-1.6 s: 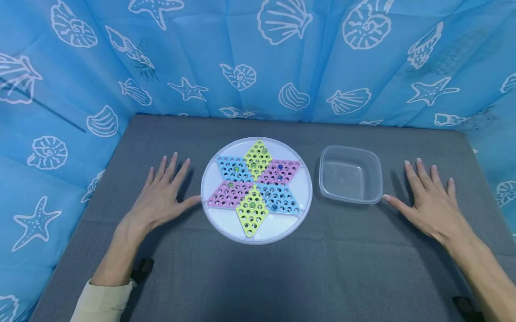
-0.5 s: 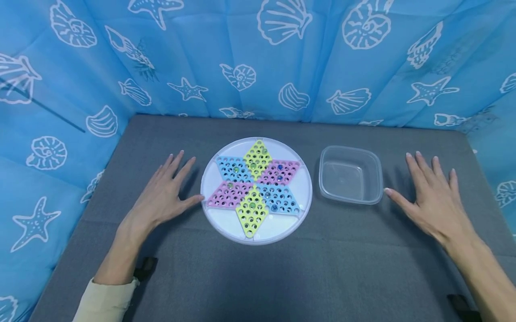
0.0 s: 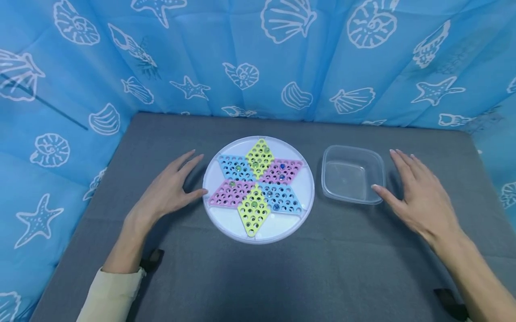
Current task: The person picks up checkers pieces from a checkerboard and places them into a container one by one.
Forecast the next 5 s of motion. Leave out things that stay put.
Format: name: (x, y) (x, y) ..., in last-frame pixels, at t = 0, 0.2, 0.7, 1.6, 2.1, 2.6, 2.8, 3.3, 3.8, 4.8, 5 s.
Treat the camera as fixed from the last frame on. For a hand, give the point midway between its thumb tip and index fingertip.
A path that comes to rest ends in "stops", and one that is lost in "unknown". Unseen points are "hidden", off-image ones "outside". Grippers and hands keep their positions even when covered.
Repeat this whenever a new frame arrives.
right hand: (389, 170) (379, 170) (355, 176) (324, 185) (308, 194) (293, 202) (288, 205) (283, 205) stops

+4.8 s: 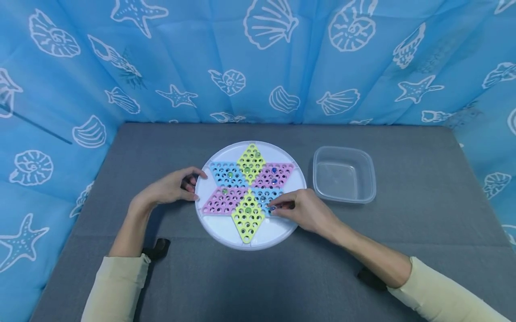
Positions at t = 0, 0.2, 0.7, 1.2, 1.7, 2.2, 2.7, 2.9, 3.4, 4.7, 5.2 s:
blue glass marble: (272, 207) (272, 208) (279, 199) (295, 188) (311, 174) (322, 165) (324, 164) (324, 162) (319, 164) (319, 169) (320, 164)
right hand: (275, 211) (276, 210) (283, 203) (300, 190) (315, 177) (325, 167) (329, 164) (328, 164) (325, 166) (324, 170) (327, 164)

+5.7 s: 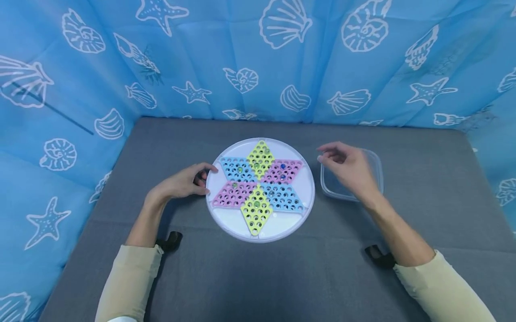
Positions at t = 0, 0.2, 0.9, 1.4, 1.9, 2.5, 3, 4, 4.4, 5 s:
clear bluish glass marble: (272, 193) (272, 193) (272, 193) (272, 193) (272, 193) (271, 192) (273, 189) (301, 175) (317, 173) (332, 168)
right hand: (324, 155) (311, 162) (280, 187) (278, 194) (275, 194) (275, 194) (277, 191) (306, 178) (322, 174) (336, 169)

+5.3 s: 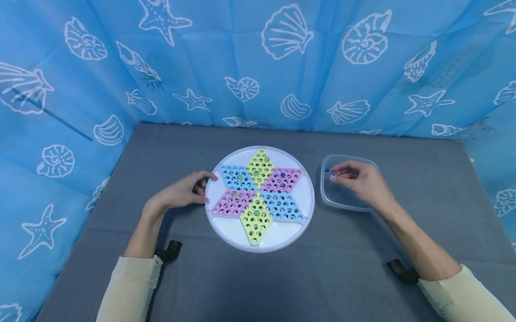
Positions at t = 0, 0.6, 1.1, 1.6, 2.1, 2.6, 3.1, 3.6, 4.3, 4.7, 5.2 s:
right hand: (338, 175) (335, 177) (331, 179) (331, 181) (331, 180) (332, 173) (327, 170) (312, 171) (290, 177) (287, 181) (286, 185)

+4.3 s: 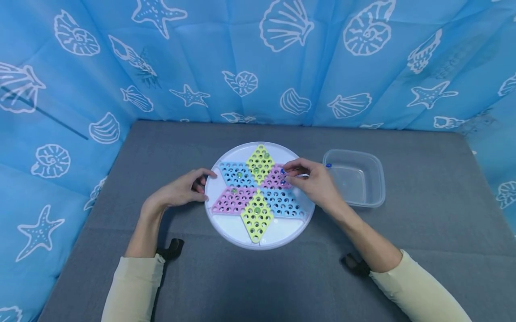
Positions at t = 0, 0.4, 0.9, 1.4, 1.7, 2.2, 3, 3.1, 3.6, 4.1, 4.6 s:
clear marble with blue swirl: (283, 182) (283, 182) (283, 182) (282, 179) (281, 175) (286, 166) (316, 161) (320, 160) (337, 161) (341, 161) (337, 163)
right hand: (291, 173) (288, 177) (286, 182) (284, 182) (286, 176) (291, 168) (319, 162) (322, 161) (341, 161) (345, 161) (341, 164)

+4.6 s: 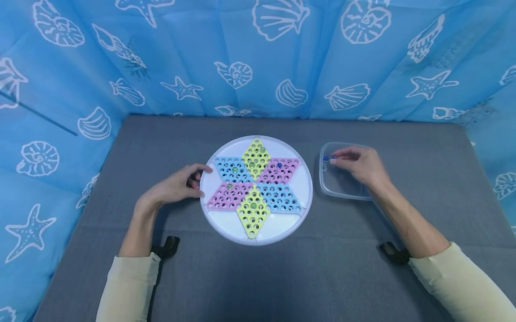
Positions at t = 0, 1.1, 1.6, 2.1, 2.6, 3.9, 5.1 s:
right hand: (339, 158) (335, 166) (335, 165) (336, 156) (324, 153) (288, 158) (283, 167)

